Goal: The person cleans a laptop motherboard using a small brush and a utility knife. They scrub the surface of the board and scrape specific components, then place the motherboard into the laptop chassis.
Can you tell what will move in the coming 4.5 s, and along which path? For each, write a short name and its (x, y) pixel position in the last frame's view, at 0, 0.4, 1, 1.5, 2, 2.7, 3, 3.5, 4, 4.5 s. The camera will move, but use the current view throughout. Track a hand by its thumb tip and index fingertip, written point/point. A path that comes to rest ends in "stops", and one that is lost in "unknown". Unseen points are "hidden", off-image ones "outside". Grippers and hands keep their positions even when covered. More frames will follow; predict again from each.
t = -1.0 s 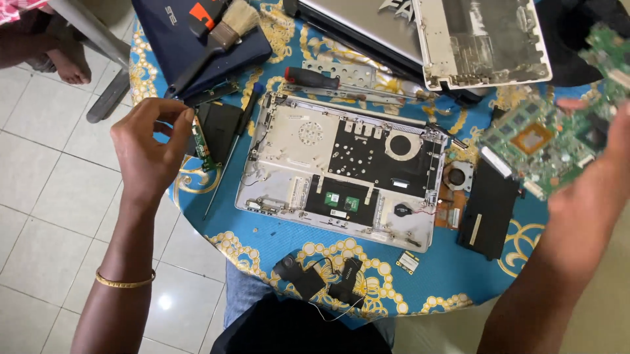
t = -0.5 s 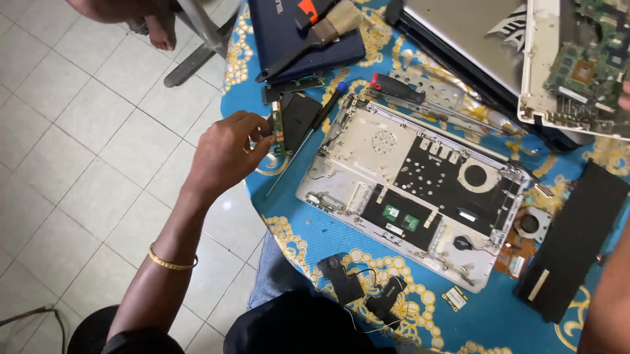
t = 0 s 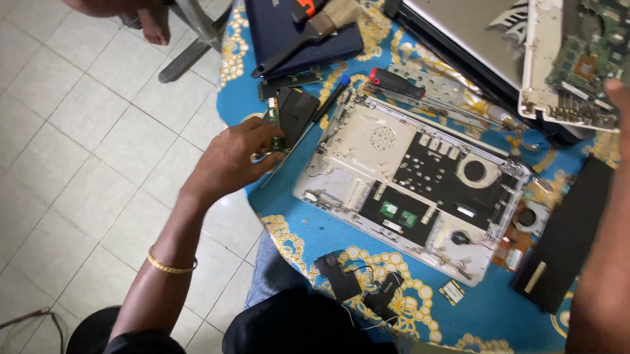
green laptop motherboard: (620, 99) (603, 70) (586, 57) (578, 115) (422, 98) (479, 166) (479, 165) (475, 173) (473, 178) (472, 181)
left hand: (279, 155)/(282, 137) (292, 133)/(291, 126) (321, 136)/(318, 131) (456, 165)/(449, 132) (369, 84)/(366, 36) (437, 140)/(442, 105) (434, 140)/(441, 104) (429, 150)/(430, 113) (430, 152)/(432, 124) (424, 156)/(431, 123)

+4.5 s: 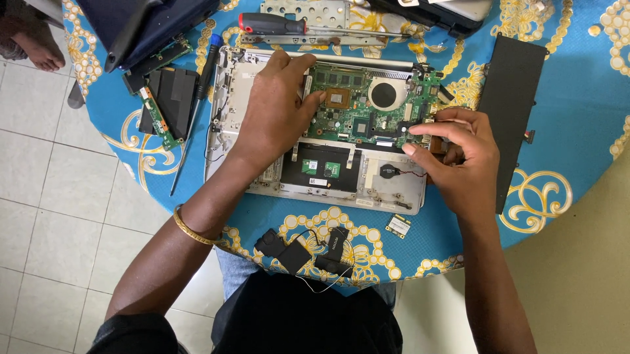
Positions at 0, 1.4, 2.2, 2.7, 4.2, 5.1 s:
green laptop motherboard: (372, 105) (372, 97) (370, 98) (370, 99) (457, 81) (469, 81)
left hand: (321, 95)/(312, 55) (318, 77)/(311, 62) (311, 88)/(306, 61) (313, 90)/(306, 61) (362, 77)/(358, 50) (133, 43)/(122, 19)
right hand: (408, 144)/(415, 128) (454, 149)/(456, 148) (409, 142)/(407, 134) (403, 140)/(399, 137) (448, 127)/(443, 133) (458, 111)/(485, 149)

